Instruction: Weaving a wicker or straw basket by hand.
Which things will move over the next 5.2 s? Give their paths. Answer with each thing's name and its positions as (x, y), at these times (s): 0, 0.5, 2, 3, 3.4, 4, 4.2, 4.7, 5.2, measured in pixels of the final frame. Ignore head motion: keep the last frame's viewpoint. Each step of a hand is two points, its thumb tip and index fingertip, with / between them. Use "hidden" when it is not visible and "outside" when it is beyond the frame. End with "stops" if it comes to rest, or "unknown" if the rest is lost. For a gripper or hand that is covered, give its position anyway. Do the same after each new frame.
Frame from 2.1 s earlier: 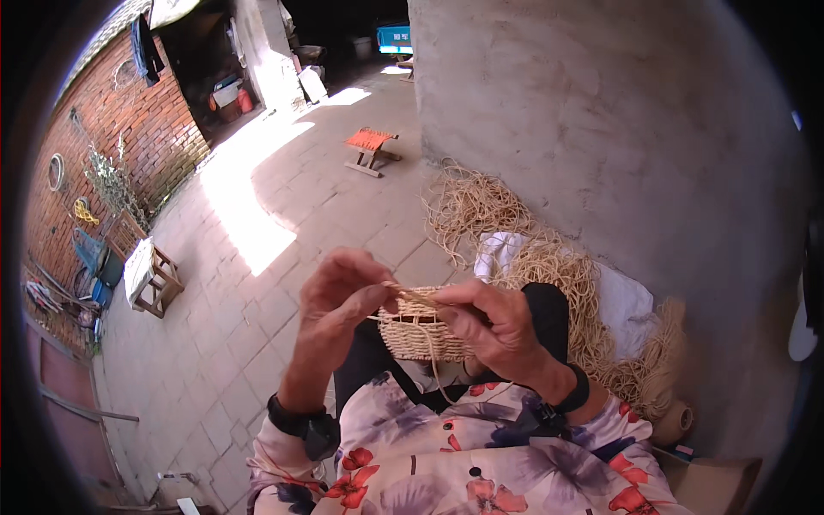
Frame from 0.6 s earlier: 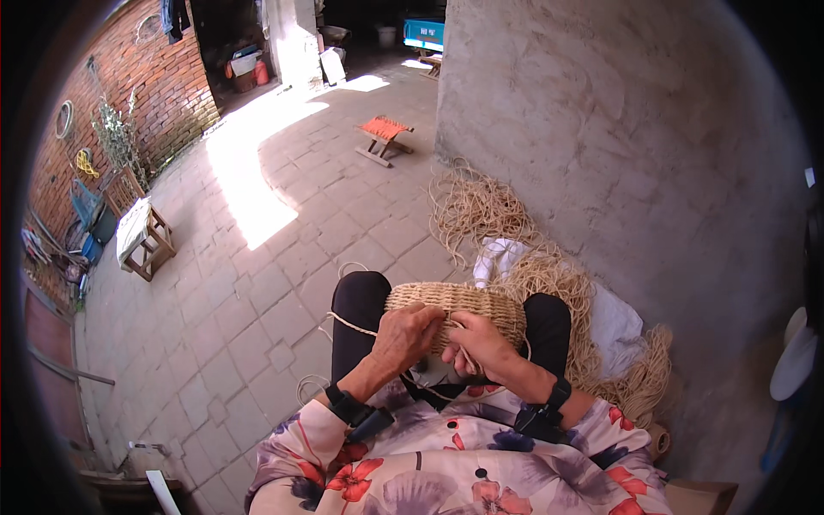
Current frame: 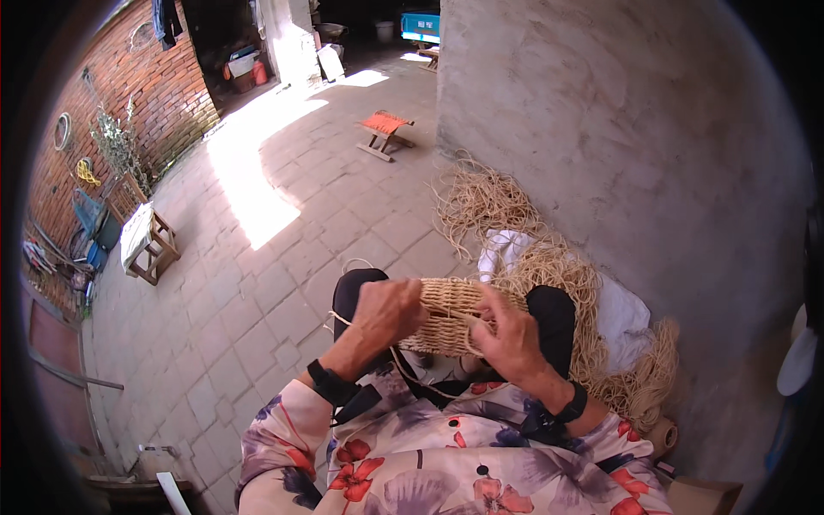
long straw weaving cord: (451, 313) (350, 299) (291, 304) (392, 311) (393, 311) (391, 315) (379, 317) (447, 336) (386, 312)
left hand: (411, 301)/(404, 297) (300, 287)/(298, 281) (216, 312)/(215, 316) (393, 329)/(389, 326) (391, 329)/(386, 325) (390, 326)/(387, 323) (370, 315)/(374, 309) (430, 350)/(438, 340) (362, 303)/(361, 303)
right hand: (478, 318)/(479, 291) (543, 306)/(544, 296) (540, 310)/(539, 307) (539, 321)/(531, 318) (534, 328)/(529, 324) (492, 329)/(480, 318) (490, 325)/(480, 313) (464, 315)/(460, 301) (468, 310)/(467, 308)

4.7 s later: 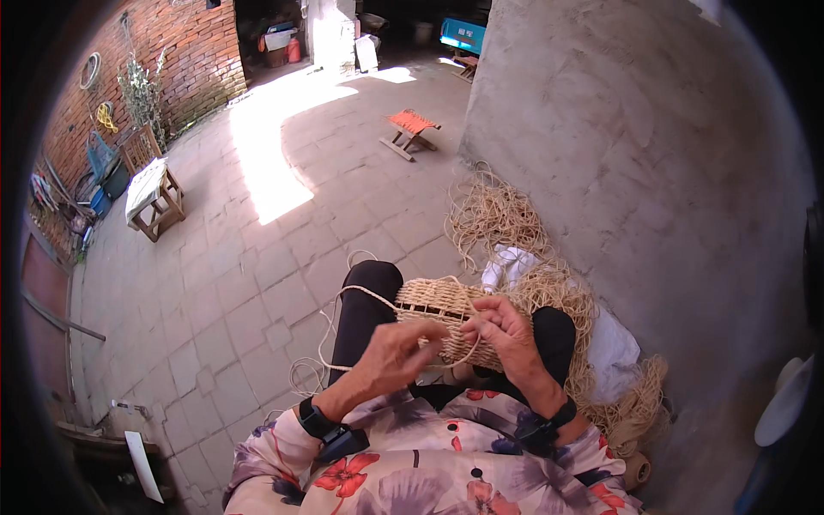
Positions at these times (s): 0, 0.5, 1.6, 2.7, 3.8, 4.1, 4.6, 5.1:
woven straw basket: (451, 322) (455, 322) (458, 321) (469, 317) (437, 323) (467, 330) (457, 328) (457, 326)
long straw weaving cord: (453, 340) (396, 308) (412, 366) (344, 335) (466, 365) (481, 372) (475, 392) (465, 393)
left hand: (435, 351)/(445, 343) (376, 295)/(373, 294) (424, 309)/(418, 293) (436, 302)/(423, 281) (462, 325)/(465, 304) (455, 306)/(457, 284) (434, 317)/(434, 306) (437, 323)/(436, 320)
right hand: (473, 322)/(470, 308) (477, 318)/(476, 316) (447, 311)/(452, 307) (442, 311)/(447, 306) (480, 289)/(482, 289) (492, 283)/(491, 285) (479, 319)/(476, 312) (463, 324)/(468, 328)

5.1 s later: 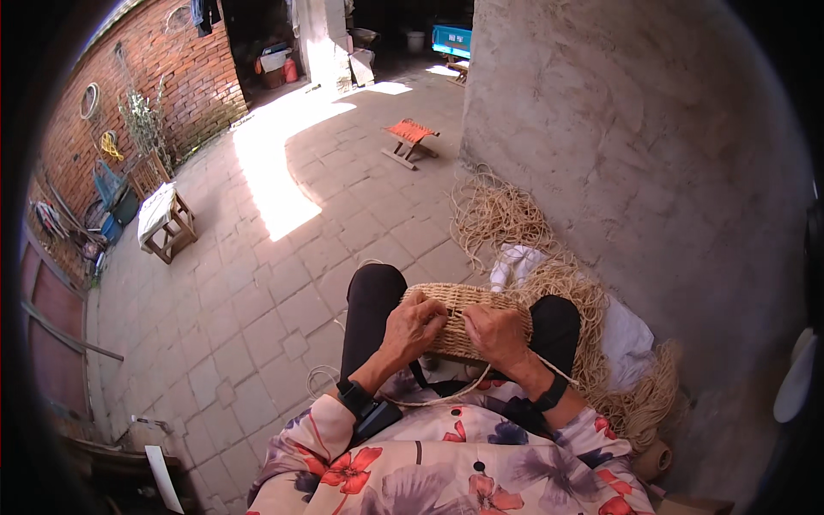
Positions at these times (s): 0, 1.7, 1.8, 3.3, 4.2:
long straw weaving cord: (474, 384) (457, 398) (458, 398) (449, 401) (460, 398)
left hand: (443, 318)/(442, 315) (414, 304)/(415, 301) (416, 307)/(416, 305) (434, 320)/(437, 318) (458, 328)/(457, 325)
right hand: (468, 317)/(472, 320) (450, 305)/(450, 301) (450, 306)/(452, 303) (442, 322)/(445, 315) (474, 329)/(475, 328)

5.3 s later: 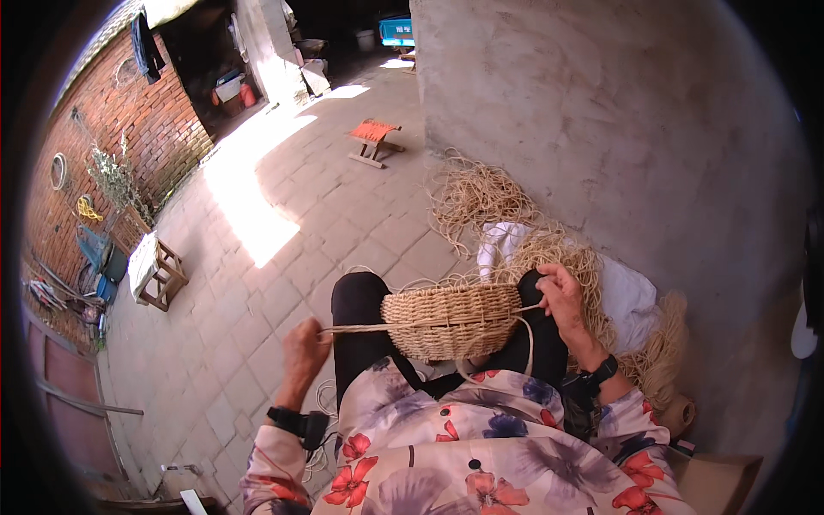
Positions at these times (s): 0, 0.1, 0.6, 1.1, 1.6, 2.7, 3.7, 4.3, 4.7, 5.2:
long straw weaving cord: (360, 328) (328, 345) (388, 330) (357, 347) (391, 336) (416, 323) (437, 364) (442, 384) (448, 389) (463, 365)
left hand: (321, 333)/(316, 334) (256, 360)/(251, 362) (391, 344)/(381, 325) (340, 356)/(341, 355) (432, 384)/(444, 378) (406, 322)/(404, 319) (420, 326)/(418, 324) (434, 332)/(436, 325) (439, 330)/(440, 325) (437, 324)/(439, 317)
right hand: (541, 282)/(537, 271) (550, 285)/(547, 278) (544, 288)/(541, 284) (540, 289)/(537, 286) (413, 336)/(405, 335) (426, 325)/(423, 322) (433, 328)/(437, 324) (449, 328)/(457, 328) (459, 331)/(460, 330) (454, 328)/(449, 327)

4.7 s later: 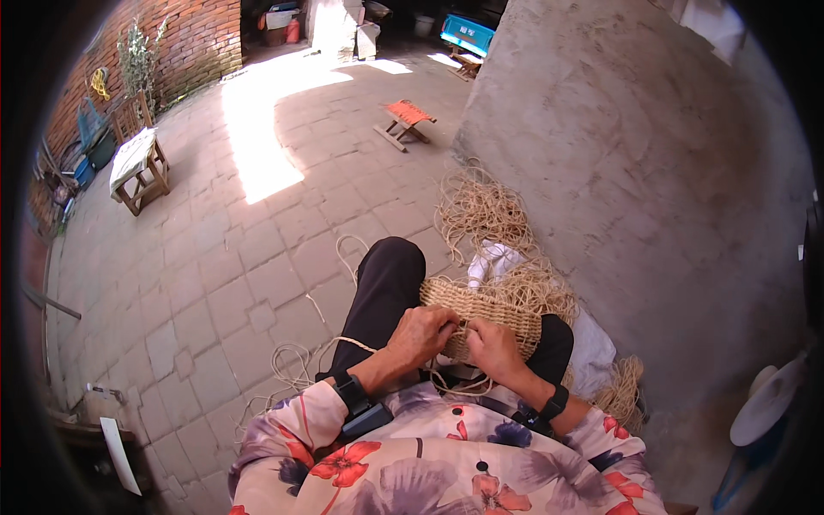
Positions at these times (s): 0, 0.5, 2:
long straw weaving cord: (444, 385) (471, 366) (457, 358)
right hand: (471, 332)/(470, 332) (474, 328)/(467, 326) (484, 315)/(485, 311)

